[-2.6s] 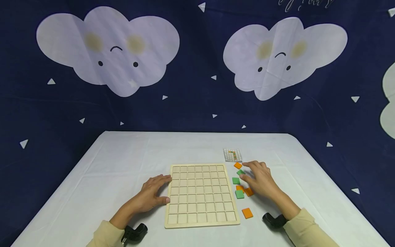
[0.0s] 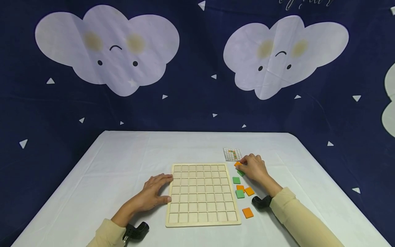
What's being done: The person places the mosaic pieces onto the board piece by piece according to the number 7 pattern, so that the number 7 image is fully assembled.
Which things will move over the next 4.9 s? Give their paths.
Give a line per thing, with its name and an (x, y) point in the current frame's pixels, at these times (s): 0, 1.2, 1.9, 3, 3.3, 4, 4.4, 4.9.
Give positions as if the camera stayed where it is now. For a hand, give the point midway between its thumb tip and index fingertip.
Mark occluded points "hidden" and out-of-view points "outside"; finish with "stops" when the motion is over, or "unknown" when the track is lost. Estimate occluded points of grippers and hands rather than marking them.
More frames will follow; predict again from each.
orange square tile: (238, 164) (240, 165) (233, 164) (217, 166) (211, 167) (201, 169) (196, 169) (194, 170)
right hand: (239, 165) (243, 167) (237, 165) (220, 168) (214, 169) (204, 171) (199, 171) (197, 170)

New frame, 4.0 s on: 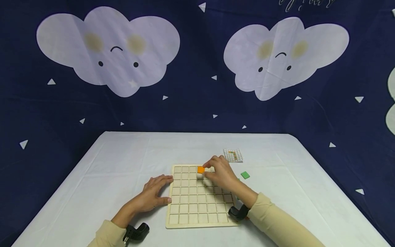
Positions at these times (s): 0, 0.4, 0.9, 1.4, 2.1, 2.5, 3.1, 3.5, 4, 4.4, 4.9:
orange square tile: (201, 170) (196, 170) (195, 171) (193, 171) (193, 173) stops
right hand: (204, 172) (199, 172) (197, 171) (196, 172) (195, 174) (195, 175) (194, 176) (194, 176) (194, 174) (198, 173) (207, 171)

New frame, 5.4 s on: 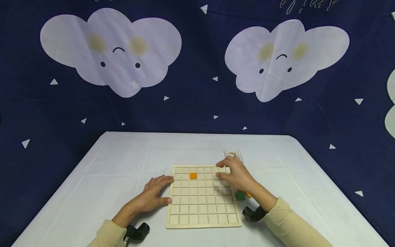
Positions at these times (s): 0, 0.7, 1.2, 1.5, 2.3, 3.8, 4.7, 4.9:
right hand: (217, 171) (228, 171) (235, 171) (239, 170) (245, 174) (248, 179) stops

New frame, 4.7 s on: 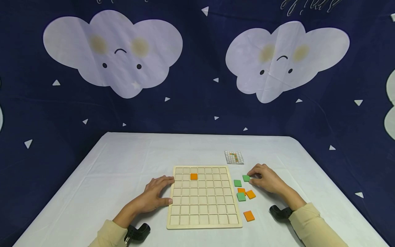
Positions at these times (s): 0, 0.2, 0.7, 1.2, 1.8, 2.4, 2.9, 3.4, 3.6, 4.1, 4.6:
green square tile: (246, 178) (247, 178) (246, 174) (242, 173) (236, 171) (227, 169) (221, 170) (216, 171) (213, 171) (208, 171) (205, 172)
right hand: (249, 179) (250, 178) (250, 175) (245, 174) (239, 172) (230, 171) (224, 172) (218, 172) (216, 172) (211, 173) (207, 173)

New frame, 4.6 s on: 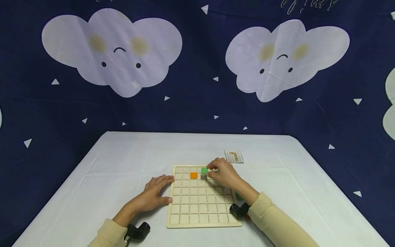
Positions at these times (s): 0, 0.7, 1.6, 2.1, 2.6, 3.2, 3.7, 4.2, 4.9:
right hand: (207, 172) (205, 173) (204, 176) (204, 177) (204, 176) (204, 176) (205, 173) (207, 171) (216, 171)

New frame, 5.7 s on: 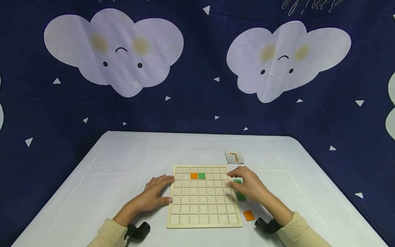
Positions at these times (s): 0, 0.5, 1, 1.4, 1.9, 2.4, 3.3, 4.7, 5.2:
right hand: (228, 180) (233, 186) (239, 189) (244, 191) (249, 194) (251, 195) (253, 196) (253, 195) (248, 192)

